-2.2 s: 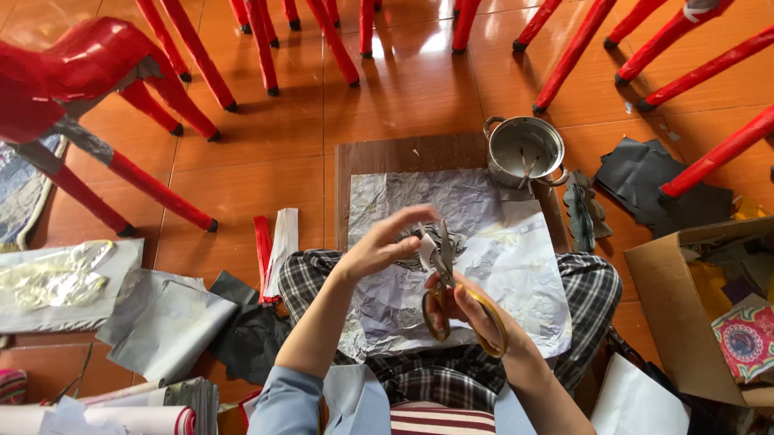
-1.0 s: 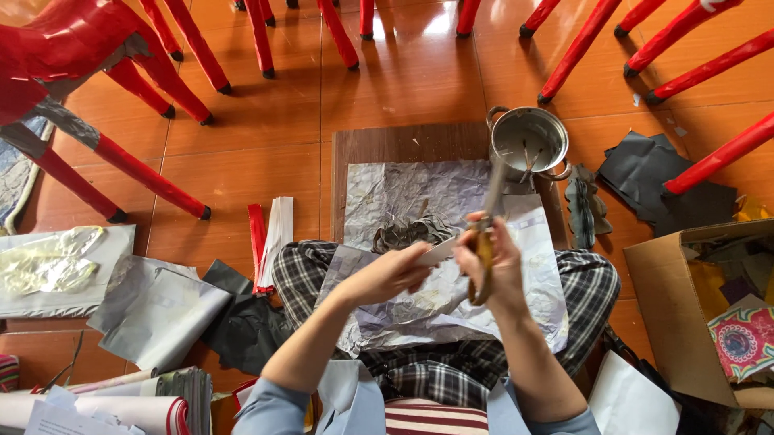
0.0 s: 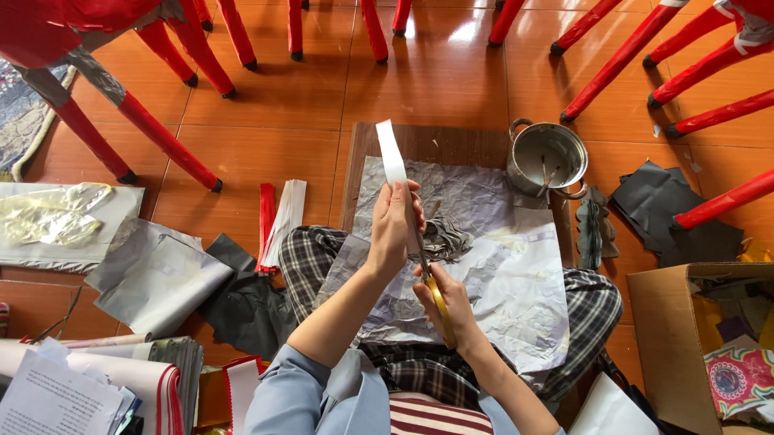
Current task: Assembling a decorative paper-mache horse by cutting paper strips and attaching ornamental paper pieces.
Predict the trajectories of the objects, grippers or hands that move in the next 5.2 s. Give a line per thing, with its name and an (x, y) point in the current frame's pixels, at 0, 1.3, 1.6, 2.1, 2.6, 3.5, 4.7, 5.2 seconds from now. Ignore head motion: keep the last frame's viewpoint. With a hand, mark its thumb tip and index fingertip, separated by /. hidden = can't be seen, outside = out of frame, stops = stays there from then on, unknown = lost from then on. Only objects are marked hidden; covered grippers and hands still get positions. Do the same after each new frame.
gold-handled scissors: (429, 280) (427, 280) (428, 274) (437, 268) (444, 269) (455, 256) (419, 279) (421, 277)
long white paper strip: (395, 175) (403, 213) (410, 220) (424, 228) (435, 234) (428, 181) (385, 172) (391, 170)
left hand: (397, 182)/(417, 188) (392, 177)/(415, 190) (398, 181)/(420, 199) (423, 201)/(417, 209) (442, 216)/(433, 218) (414, 209)/(425, 231) (379, 172)/(401, 189) (382, 171)/(404, 193)
right hand: (413, 285)/(413, 277) (408, 286)/(413, 286) (410, 279)/(413, 264) (421, 274)/(422, 263) (427, 267)/(428, 261) (449, 256)/(430, 242) (399, 288)/(407, 272) (400, 284)/(409, 266)

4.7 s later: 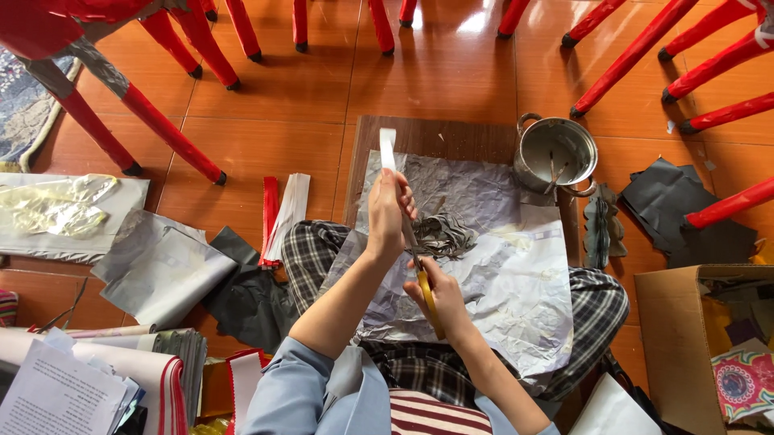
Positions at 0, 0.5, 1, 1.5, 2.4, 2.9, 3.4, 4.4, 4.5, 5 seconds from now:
gold-handled scissors: (422, 275) (424, 274) (423, 266) (423, 270) (437, 272) (437, 273) (484, 274) (514, 238) (520, 244) (505, 244)
long white paper strip: (389, 167) (396, 165) (403, 178) (407, 197) (430, 223) (430, 227) (384, 214) (308, 199) (307, 198) (297, 210)
left hand: (383, 167)/(406, 184) (387, 166)/(408, 188) (389, 178)/(412, 203) (385, 181)/(413, 200) (425, 200)/(421, 203) (427, 209)/(423, 212) (369, 185)/(365, 184) (303, 211)/(301, 208) (304, 214)/(301, 213) (282, 225)/(278, 221)
right hand: (402, 285)/(411, 268) (403, 281)/(413, 263) (402, 274)/(412, 258) (403, 271)/(410, 265) (416, 268)/(420, 263) (418, 267)/(424, 264) (462, 270)/(470, 256) (499, 244)/(506, 232) (506, 252)/(513, 244) (495, 251)/(499, 243)

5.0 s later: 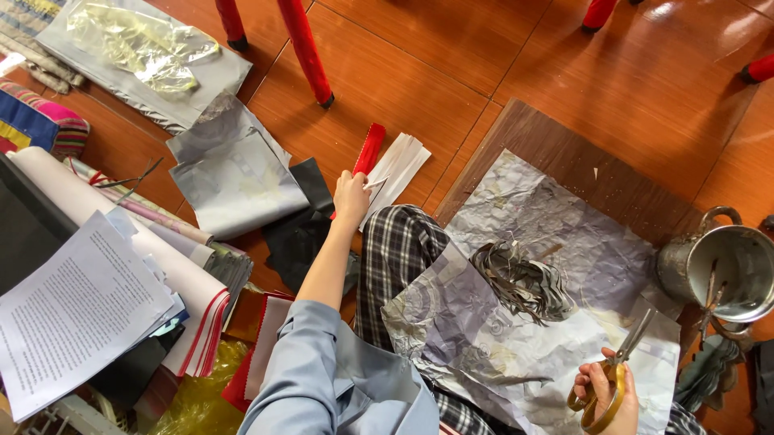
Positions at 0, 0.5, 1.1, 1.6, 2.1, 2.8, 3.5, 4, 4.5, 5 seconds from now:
gold-handled scissors: (613, 362) (606, 366) (601, 365) (597, 364) (593, 366) (614, 386) outside outside outside outside
left hand: (368, 189)/(364, 183) (379, 197)/(372, 198) (347, 187)/(345, 185) (344, 185)/(351, 173) (360, 195)/(361, 197) (383, 184)/(386, 180) (448, 221)/(446, 213) unknown
right hand: (597, 364)/(604, 353) (592, 364)/(599, 353) (586, 363)/(593, 352) (581, 362)/(588, 351) (578, 363)/(583, 354) (596, 384)/(605, 369) outside outside outside outside

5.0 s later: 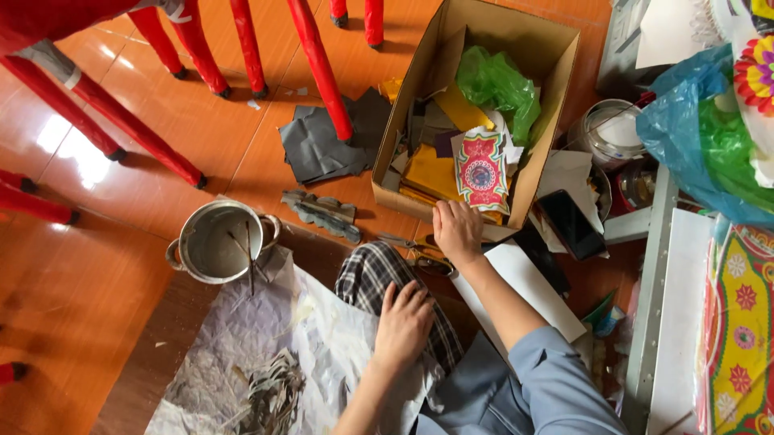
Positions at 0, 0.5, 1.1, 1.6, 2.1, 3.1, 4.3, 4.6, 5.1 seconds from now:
pink patterned paper ornament: (481, 175) (481, 175) (475, 173) (461, 151) (471, 239) (479, 287) stops
stack of gold foil sheets: (433, 175) (433, 175) (433, 175) (433, 175) (433, 175) (462, 160) (470, 162) stops
cream zigzag-edged paper pieces: hidden hidden hidden hidden hidden (423, 160) (423, 160) (423, 160) (438, 175)
left hand: (433, 314)/(433, 298) (426, 300)/(428, 298) stops
right hand: (435, 208)/(439, 207) (489, 122)/(495, 111) (487, 145)/(492, 124) (476, 123)/(474, 128) (443, 209)/(439, 209) (451, 162)/(451, 142) (437, 180)/(433, 181) (445, 179)/(455, 179) (465, 208)/(482, 209)

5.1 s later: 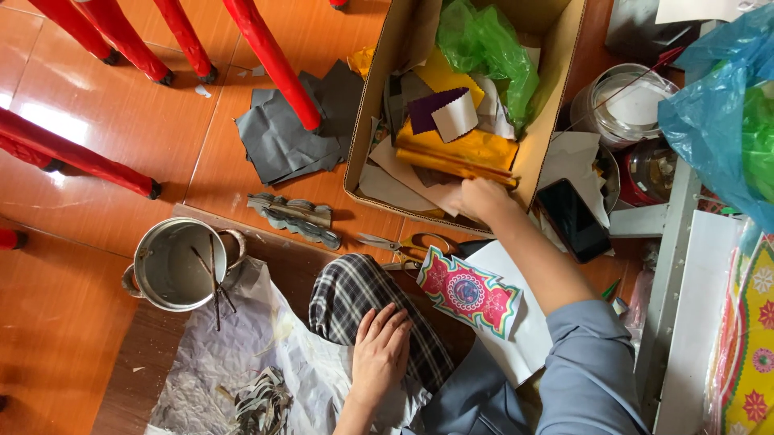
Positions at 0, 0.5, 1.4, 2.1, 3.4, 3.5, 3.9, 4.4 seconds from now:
stack of gold foil sheets: (460, 150) (459, 148) (464, 169) stops
cream zigzag-edged paper pieces: (417, 178) (423, 182) (285, 419) (352, 352) outside outside outside outside
left hand: (407, 332)/(412, 321) (406, 334)/(411, 322) (279, 380)/(301, 357) (354, 336)/(377, 349) outside outside outside outside
right hand: (452, 207)/(471, 206) (478, 191)/(471, 192) (360, 399)/(350, 413) (490, 96)/(485, 89) outside outside outside outside

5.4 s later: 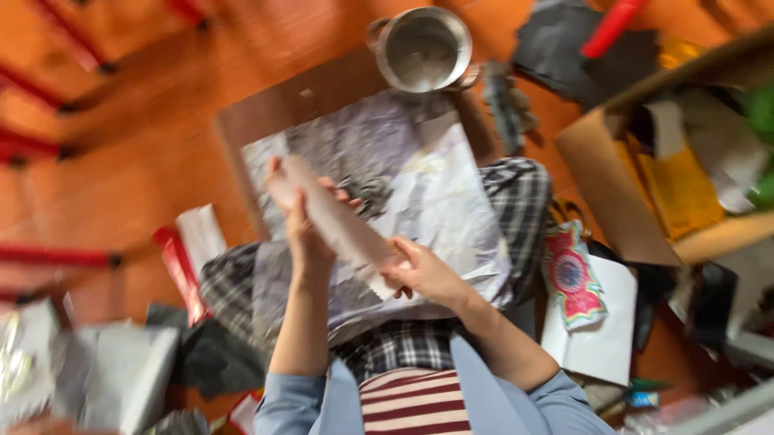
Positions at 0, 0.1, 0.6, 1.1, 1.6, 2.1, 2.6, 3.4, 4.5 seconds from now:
stack of gold foil sheets: (677, 187) (677, 187) (677, 187) (695, 181) stops
cream zigzag-edged paper pieces: (339, 227) (344, 213) (501, 212) (537, 210) (538, 213) (542, 208) (532, 210) stops
green plastic bag: (762, 139) (762, 139) (762, 139) (762, 139) outside (721, 138) outside outside outside
crumpled gray-white paper: (723, 145) (723, 145) (723, 145) (723, 145) (723, 145) (723, 145) (723, 145) (723, 145) (661, 119)
left hand: (284, 180)/(323, 176) (286, 171)/(325, 161) (505, 162)/(514, 180) (554, 167)/(564, 176) (554, 171)/(562, 179) (557, 168)/(565, 177) (546, 168)/(557, 178) (551, 167)/(562, 178) (548, 168)/(556, 179)
right hand: (381, 272)/(377, 251) (393, 260)/(391, 243) (565, 227)/(556, 191) (640, 184)/(652, 157) outside (683, 158)/(687, 140) outside (766, 147)/outside (658, 154)/(668, 145)

